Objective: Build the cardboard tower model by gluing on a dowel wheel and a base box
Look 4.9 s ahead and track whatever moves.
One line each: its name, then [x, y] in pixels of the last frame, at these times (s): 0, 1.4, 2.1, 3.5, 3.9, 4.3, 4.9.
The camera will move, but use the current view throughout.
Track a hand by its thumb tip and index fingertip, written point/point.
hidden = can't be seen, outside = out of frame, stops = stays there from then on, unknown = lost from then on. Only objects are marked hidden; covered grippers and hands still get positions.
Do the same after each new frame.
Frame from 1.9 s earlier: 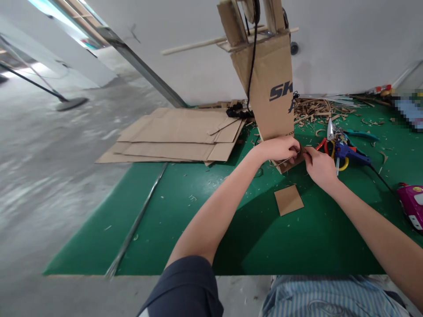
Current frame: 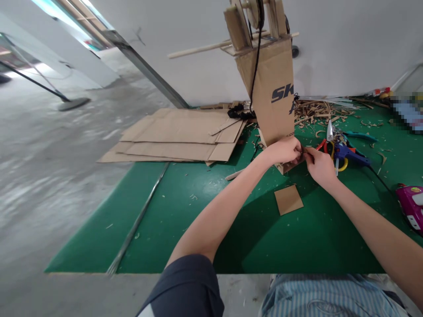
left hand: [297, 156]/[301, 161] [300, 154]/[296, 160] [283, 166]/[287, 173] stops

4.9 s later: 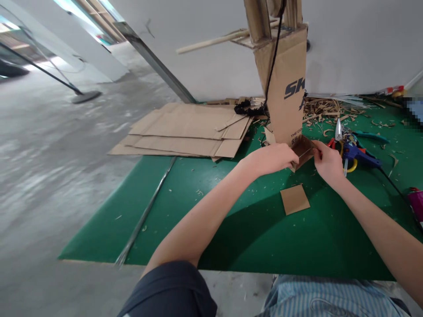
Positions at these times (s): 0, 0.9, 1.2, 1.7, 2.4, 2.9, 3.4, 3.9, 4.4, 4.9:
left hand: [293, 166]/[296, 172] [293, 165]/[296, 172] [293, 165]/[294, 172] [294, 165]/[294, 173] [294, 164]/[293, 173] [293, 164]/[292, 173] [292, 164]/[291, 173] [293, 165]/[293, 172] [294, 160]/[298, 161] [298, 164]/[302, 157]
right hand: [316, 150]/[310, 143] [316, 151]/[309, 143] [316, 151]/[310, 144] [316, 151]/[309, 144] [316, 150]/[310, 145] [316, 151]/[310, 144] [316, 151]/[310, 144] [315, 151]/[311, 144] [315, 154]/[310, 144] [305, 150]/[305, 152]

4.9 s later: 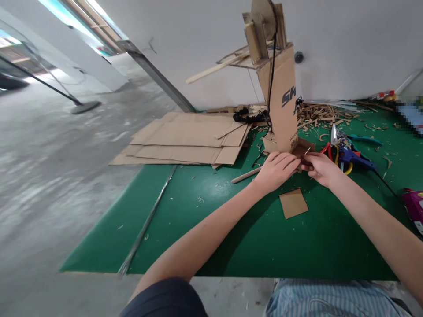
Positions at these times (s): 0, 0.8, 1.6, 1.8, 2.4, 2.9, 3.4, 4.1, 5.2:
thin metal rod: [307, 151] [309, 151] [306, 151] [305, 153] [302, 158] [301, 158] [300, 158] [298, 163] [287, 185]
left hand: [295, 169]/[299, 161] [297, 166]/[300, 161] [292, 166]/[301, 162] [292, 165]/[300, 161] [294, 172]/[289, 168] [295, 168]/[287, 172] [293, 167]/[287, 178] [291, 179]/[287, 183] [278, 209]/[266, 214]
right hand: [302, 155]/[302, 157] [303, 152]/[304, 153] [301, 152]/[303, 154] [300, 153]/[300, 157] [301, 170]/[302, 174] [301, 170]/[300, 172] [299, 169]/[300, 171] stops

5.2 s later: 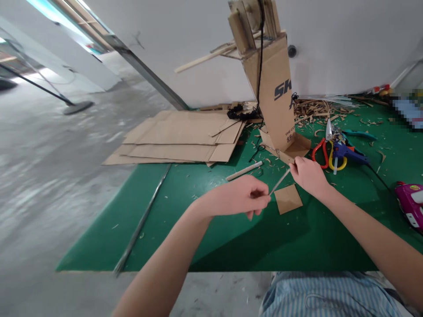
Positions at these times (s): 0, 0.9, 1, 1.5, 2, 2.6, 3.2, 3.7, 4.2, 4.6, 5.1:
cardboard tower model with wheels: [273, 85] [273, 85] [272, 84] [280, 90] [282, 89] [282, 88] [282, 88] [281, 88] stops
thin metal rod: [280, 181] [325, 145] [317, 149] [291, 171] [287, 171] [286, 166] [289, 166] [289, 166] hidden hidden hidden
left hand: [269, 205]/[257, 211] [276, 137]/[270, 130] [273, 133]/[273, 129] [270, 130]/[272, 125] [275, 166]/[272, 155] [283, 167]/[287, 163] [282, 168]/[285, 162] [283, 168]/[285, 166] [285, 169]/[286, 156] [284, 170]/[288, 152] [290, 171]/[299, 160]
right hand: [291, 164]/[295, 169] [328, 149]/[318, 153] [323, 156]/[315, 153] [300, 182]/[292, 170] [297, 180]/[287, 169] [298, 174]/[289, 166] [295, 169]/[292, 169] [293, 168]/[292, 174] [293, 167]/[290, 170] [293, 166]/[289, 172] [302, 170]/[295, 170]

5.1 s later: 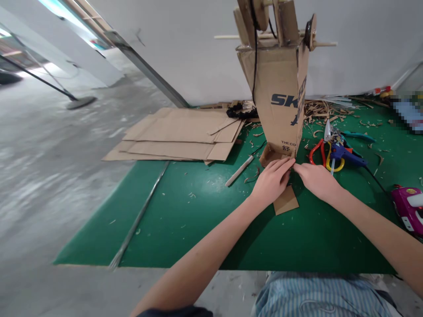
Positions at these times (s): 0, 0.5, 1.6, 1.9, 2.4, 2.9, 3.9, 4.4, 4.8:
cardboard tower model with wheels: [278, 90] [282, 91] [284, 89] [284, 90] [285, 89] [296, 84] [292, 81] [276, 87] [265, 92]
thin metal rod: hidden [297, 172] [304, 185] [308, 188] stops
blue hot glue gun: [345, 154] [345, 154] [345, 154] [344, 153] [343, 151] [355, 158] [328, 165] [329, 164] [317, 162]
left hand: [287, 171]/[296, 161] [290, 174]/[298, 163] [292, 176]/[293, 157] [254, 138]/[249, 126] [288, 129]/[279, 103] [294, 123]/[283, 107] [286, 115]/[282, 99] unknown
right hand: [300, 171]/[293, 170] [301, 172]/[298, 181] [314, 181]/[310, 167] [357, 158]/[357, 147] [351, 157]/[351, 149] [336, 161]/[333, 157] [314, 173]/[314, 173] [317, 170]/[315, 173] [300, 170]/[307, 179]

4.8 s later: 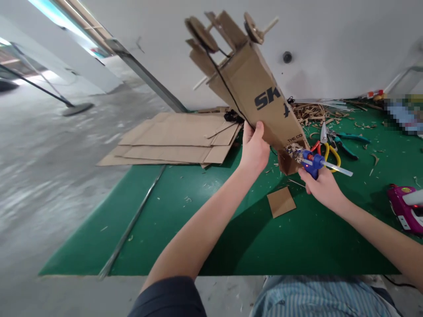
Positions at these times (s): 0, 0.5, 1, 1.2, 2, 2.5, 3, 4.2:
cardboard tower model with wheels: [259, 95] [227, 109] [210, 131] [209, 133] [209, 134] [208, 133] [208, 134] [238, 87]
blue hot glue gun: [312, 163] [304, 165] [302, 164] [302, 163] [303, 162] [304, 161] [304, 162] [333, 158]
left hand: [259, 119]/[258, 106] [260, 144]/[255, 132] [259, 155]/[256, 157] [260, 156]/[258, 161] [260, 156]/[256, 169] [260, 156]/[260, 160] [261, 157]/[261, 162] [256, 127]/[247, 113]
right hand: [296, 171]/[303, 180] [293, 173]/[301, 183] [292, 173]/[301, 182] [292, 172]/[300, 181] [294, 171]/[299, 177] [296, 171]/[299, 178] [297, 171]/[299, 177] [343, 165]/[343, 150]

